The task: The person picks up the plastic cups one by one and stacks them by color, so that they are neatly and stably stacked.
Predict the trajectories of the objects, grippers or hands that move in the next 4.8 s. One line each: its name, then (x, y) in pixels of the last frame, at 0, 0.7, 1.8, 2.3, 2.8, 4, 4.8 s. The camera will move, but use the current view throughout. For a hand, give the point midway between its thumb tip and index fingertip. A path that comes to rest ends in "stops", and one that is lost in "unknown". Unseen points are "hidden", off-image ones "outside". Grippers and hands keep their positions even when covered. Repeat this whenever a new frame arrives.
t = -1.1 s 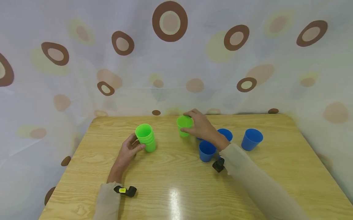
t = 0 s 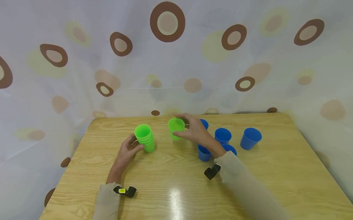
green plastic cup: (176, 128) (170, 129) (161, 123) (156, 120) (151, 118) (142, 120) (142, 125)
right hand: (179, 124) (173, 124) (165, 119) (161, 117) (157, 114) (149, 115) (150, 121)

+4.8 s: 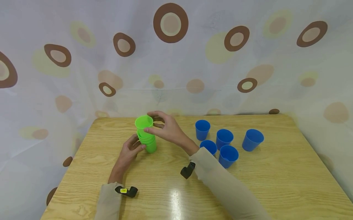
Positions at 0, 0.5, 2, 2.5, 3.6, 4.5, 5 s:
left hand: (150, 137) (150, 137) (140, 132) (136, 128) (156, 132) (179, 141) (188, 145)
right hand: (152, 121) (154, 124) (177, 134) (193, 135) (226, 128) (250, 122) (258, 124)

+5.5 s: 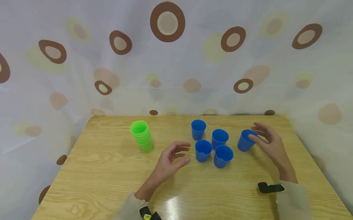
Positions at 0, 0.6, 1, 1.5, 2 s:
left hand: (192, 149) (197, 146) (200, 144) (203, 145) (205, 145)

